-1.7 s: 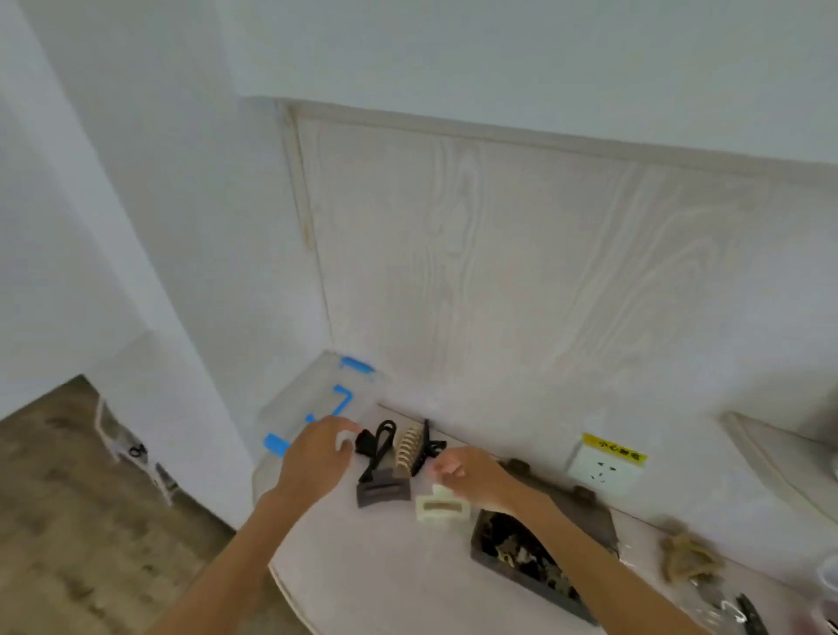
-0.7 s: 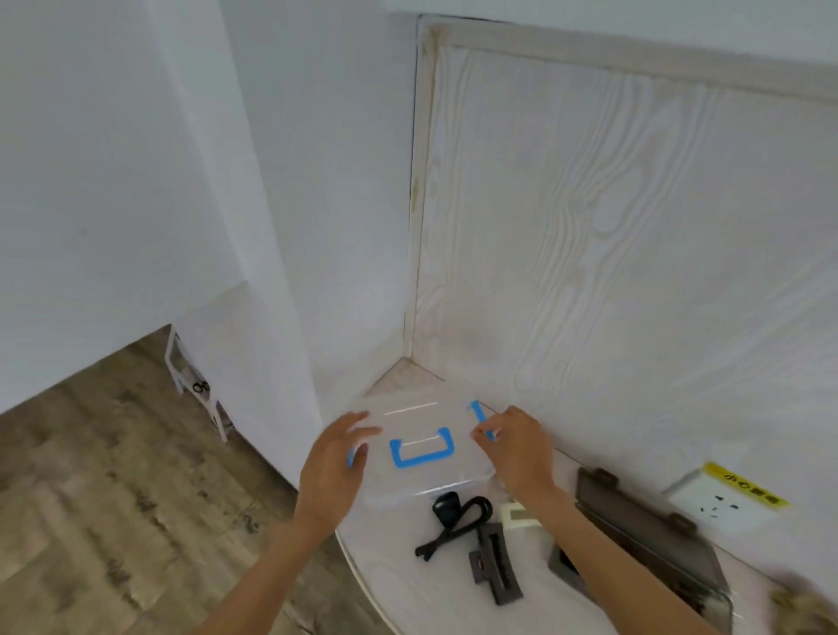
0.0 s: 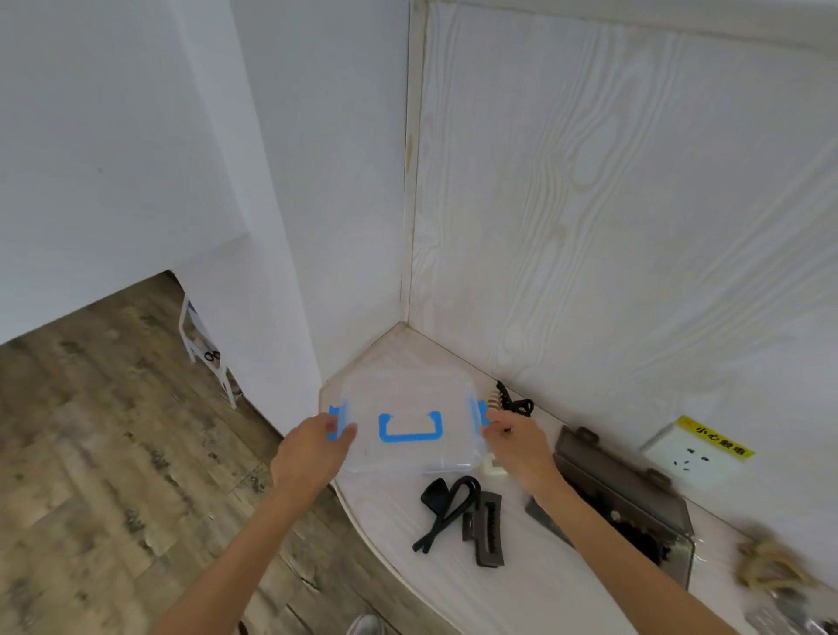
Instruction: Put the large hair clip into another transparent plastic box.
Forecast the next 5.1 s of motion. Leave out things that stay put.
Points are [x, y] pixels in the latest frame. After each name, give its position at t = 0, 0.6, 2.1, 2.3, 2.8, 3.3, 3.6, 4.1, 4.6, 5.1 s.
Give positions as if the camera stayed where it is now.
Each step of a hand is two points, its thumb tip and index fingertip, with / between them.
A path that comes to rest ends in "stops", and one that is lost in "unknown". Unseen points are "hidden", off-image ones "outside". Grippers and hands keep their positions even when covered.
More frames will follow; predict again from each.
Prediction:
clear lid with blue handle: [409, 416] [408, 359] [396, 362] stops
black looped hair claw: [445, 509] [445, 509] [455, 542] [458, 527] [385, 415] [385, 437] [381, 430] [376, 416] stops
dark gray rectangular hair claw: [486, 528] [486, 528] [495, 540] [509, 533] [421, 415] [404, 431] [421, 422] stops
beige toothed hair claw: [495, 399] [495, 399] [495, 399] [495, 399] [495, 399] [495, 399] [495, 399] [500, 415] [514, 401] [367, 429]
cream rectangular hair claw: [494, 465] [494, 465] [494, 465] [494, 465] [494, 465] [494, 465] [494, 465] [523, 450] [600, 396] [391, 407]
left hand: [351, 419]/[336, 414] [345, 358]/[340, 356] [444, 517]/[443, 499] [442, 507]/[447, 490] [371, 401]/[370, 404] [370, 411]/[367, 412] [401, 392]/[391, 387] [487, 412]/[481, 393] [502, 378]/[485, 387] [346, 408]/[340, 424]
right hand: [485, 423]/[483, 416] [468, 358]/[468, 358] [489, 558]/[494, 514] [504, 558]/[500, 499] [415, 425]/[423, 393] [409, 428]/[409, 397] [511, 397]/[491, 394] [528, 488]/[535, 457] [592, 405]/[612, 389] [385, 413]/[415, 412]

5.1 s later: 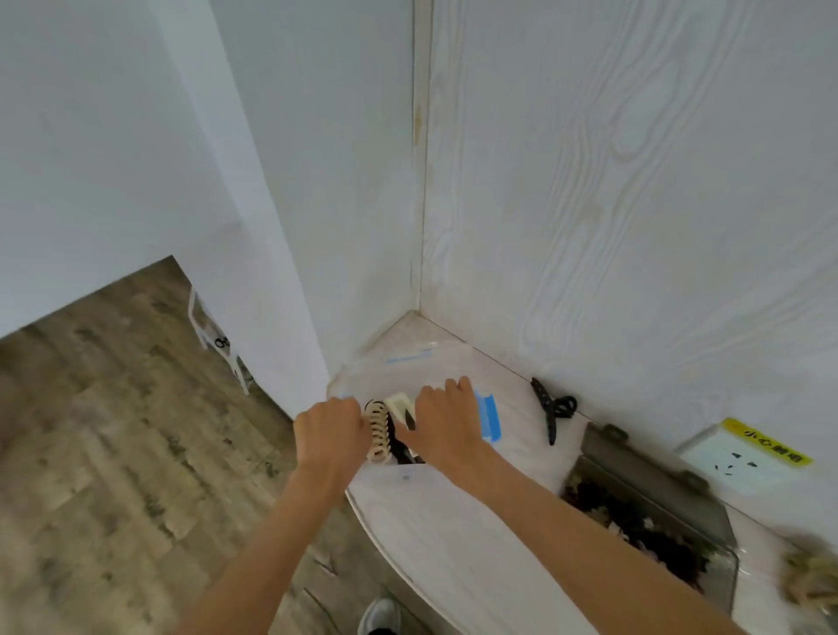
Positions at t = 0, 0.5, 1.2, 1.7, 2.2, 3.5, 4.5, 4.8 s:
cream rectangular hair claw: [402, 411] [417, 445] [417, 445] [417, 445] [417, 445] [417, 445] [417, 445] hidden
glossy black hair claw: [551, 408] [551, 403] [552, 386] [451, 428] [453, 433] hidden hidden hidden
large silver hair claw: hidden hidden hidden hidden hidden outside [423, 404] [414, 414]
charcoal curved hair claw: outside outside outside outside outside outside [460, 414] [436, 426]
left hand: [353, 410]/[347, 427] [451, 368]/[448, 386] [565, 406]/[564, 373] [452, 442]/[446, 409] [445, 412]/[452, 394] outside [421, 407]/[412, 411] [420, 425]/[413, 449]
right hand: [396, 415]/[428, 413] [539, 378]/[533, 378] [567, 395]/[562, 386] [451, 400]/[443, 399] [489, 418]/[464, 418] outside [470, 423]/[464, 395] [439, 429]/[450, 408]

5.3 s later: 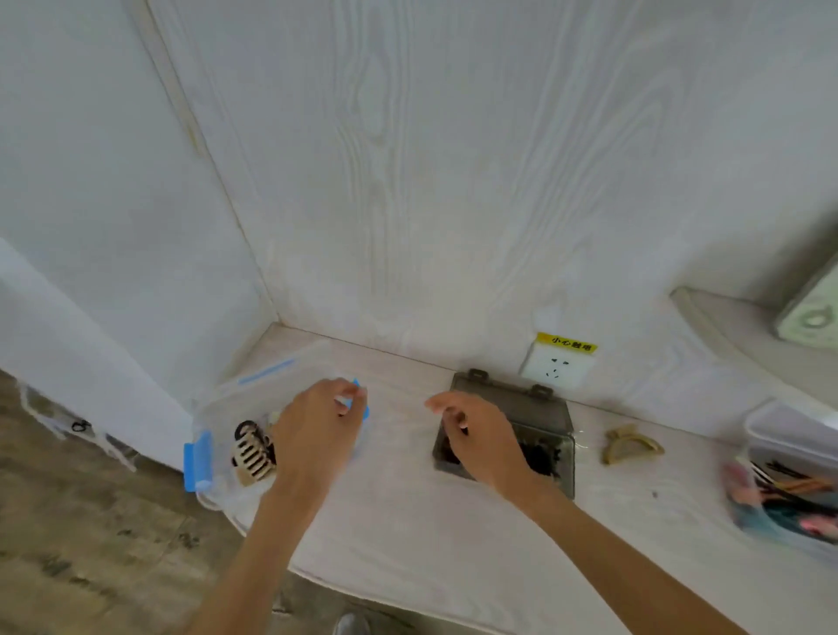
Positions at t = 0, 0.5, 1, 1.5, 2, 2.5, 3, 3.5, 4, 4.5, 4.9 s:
clear plastic box with blue latches: [268, 439] [268, 439] [268, 439] [268, 439] [268, 439] [268, 439] [268, 439] [268, 439] [268, 439] [290, 446] [292, 443]
clear lid with blue handle: [266, 372] [266, 372] [266, 372] [266, 372] [266, 372] [266, 372] [266, 372] [270, 369] [268, 371] [281, 423] [281, 422]
tan hair claw: [630, 444] [630, 444] [589, 446] [639, 513] [577, 473] [302, 426] [303, 414] [300, 415] [300, 415] hidden hidden
small silver hair claw: [588, 448] [588, 448] [588, 448] [563, 492] [477, 413] [228, 412] [262, 435] [274, 425] hidden hidden hidden
smoky gray hinged box of small clips: [511, 435] [489, 435] [414, 422] [424, 426] stops
left hand: [358, 384]/[361, 394] [584, 498]/[576, 432] [500, 451]/[497, 392] [564, 492]/[555, 471] [485, 423]/[478, 407] [249, 397]/[242, 402] [270, 424]/[242, 437] [174, 394]/[184, 422] [192, 409]/[185, 392] [207, 442]/[194, 448] [210, 444]/[185, 455]
right hand: [454, 412]/[427, 406] [607, 475]/[621, 418] [578, 470]/[567, 445] [614, 528]/[643, 487] [551, 441]/[562, 455] [275, 380]/[311, 397] [315, 432]/[323, 412] [331, 328]/[336, 340] [327, 343]/[333, 354] [338, 395]/[348, 382] [336, 400]/[359, 383]

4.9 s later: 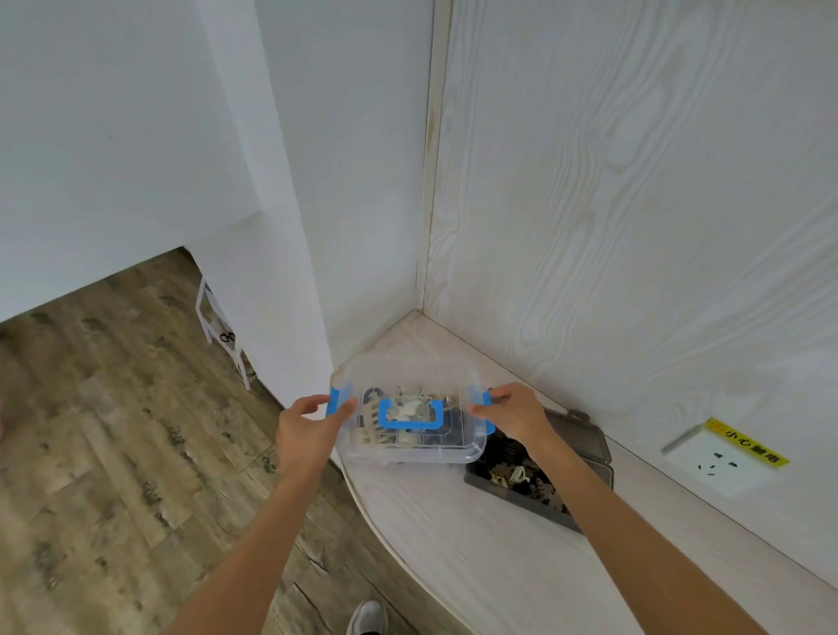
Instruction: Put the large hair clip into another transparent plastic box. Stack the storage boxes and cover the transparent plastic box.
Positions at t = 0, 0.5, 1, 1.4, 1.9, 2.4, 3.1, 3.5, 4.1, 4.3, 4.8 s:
clear plastic box with blue latches: [411, 426] [411, 423] [426, 403] [444, 356] [435, 343] [423, 339] stops
clear lid with blue handle: [411, 403] [411, 402] [427, 383] [447, 335] [437, 321] [427, 324] stops
smoky gray hinged box of small clips: [543, 469] [543, 469] [543, 469] [543, 469] [543, 469] [543, 462] [579, 500] [580, 516] [570, 484] stops
left hand: [353, 398]/[328, 399] [347, 399]/[340, 419] [364, 360]/[358, 349] [391, 314]/[394, 303] [393, 306]/[403, 285] [465, 407]/[473, 407] [572, 436]/[564, 425] [538, 539]/[553, 495] [525, 508]/[571, 471] [532, 516]/[571, 471] [530, 462]/[517, 466]
right hand: [467, 403]/[488, 394] [470, 401]/[482, 409] [480, 395]/[498, 400] [484, 358]/[504, 361] [468, 346]/[489, 348] [602, 425]/[604, 420] [681, 514]/[667, 478] [645, 513]/[626, 509] [612, 555]/[612, 485] [602, 552]/[609, 483] [649, 517]/[650, 539]

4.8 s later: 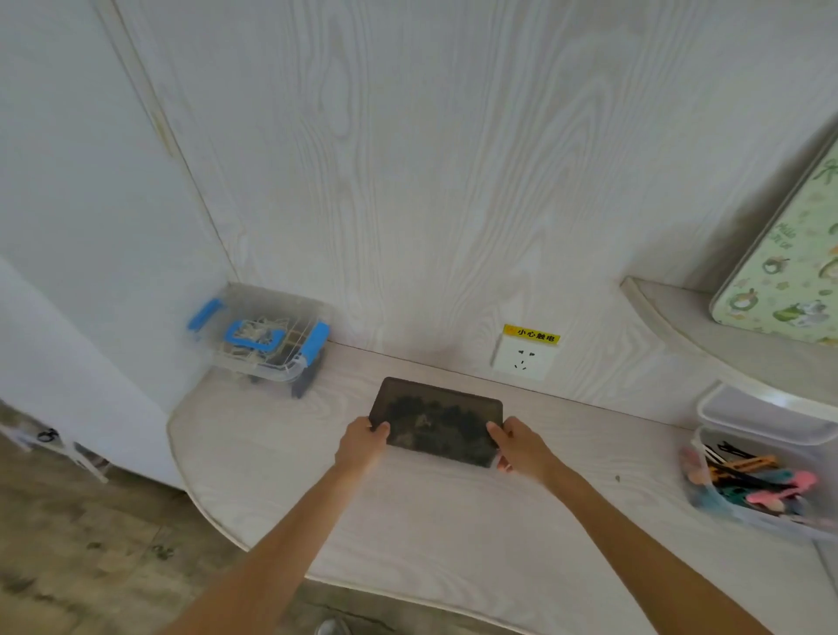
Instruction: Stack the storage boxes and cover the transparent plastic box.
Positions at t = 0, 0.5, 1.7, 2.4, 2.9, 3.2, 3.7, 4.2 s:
smoky gray hinged box of small clips: [436, 422] [329, 320] [266, 312] stops
small clear box of colorful clips: [758, 481] [758, 481] [758, 481] [758, 481] [620, 479] [581, 474] [586, 473] [589, 473]
left hand: [385, 420]/[380, 430] [243, 299]/[249, 306] [334, 353]/[347, 344] [706, 503]/[738, 484] [582, 469]/[590, 465] [544, 470]/[555, 459] [547, 457]/[515, 405] [557, 520]/[602, 432]
right hand: [487, 422]/[494, 438] [373, 316]/[381, 330] [442, 370]/[435, 374] [809, 576]/[821, 523] [703, 520]/[695, 510] [642, 438]/[656, 424] [661, 448]/[669, 418] [623, 542]/[632, 475]

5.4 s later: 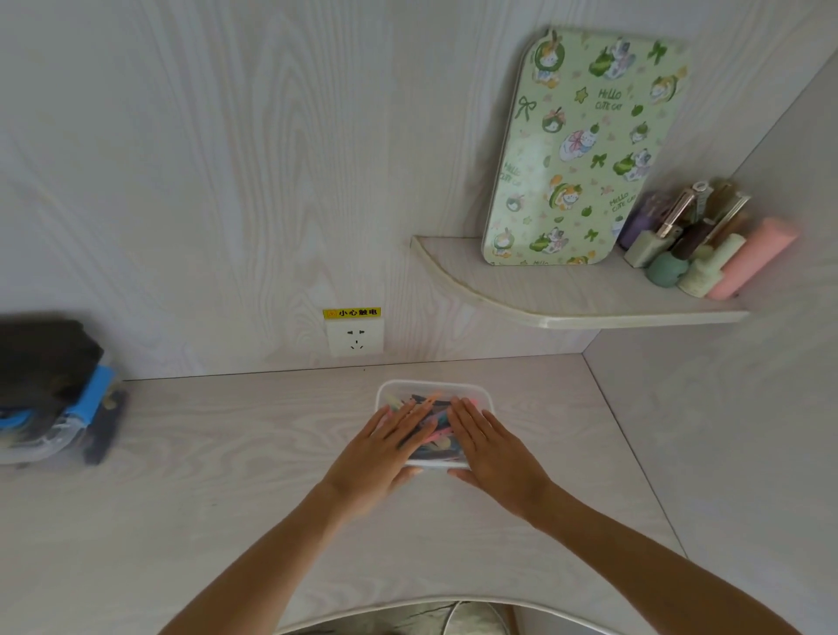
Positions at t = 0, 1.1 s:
small clear box of colorful clips: [433, 423] [226, 399]
left hand: [416, 473]/[431, 417] [159, 430]/[154, 433]
right hand: [453, 484]/[457, 420] [266, 413]/[274, 404]

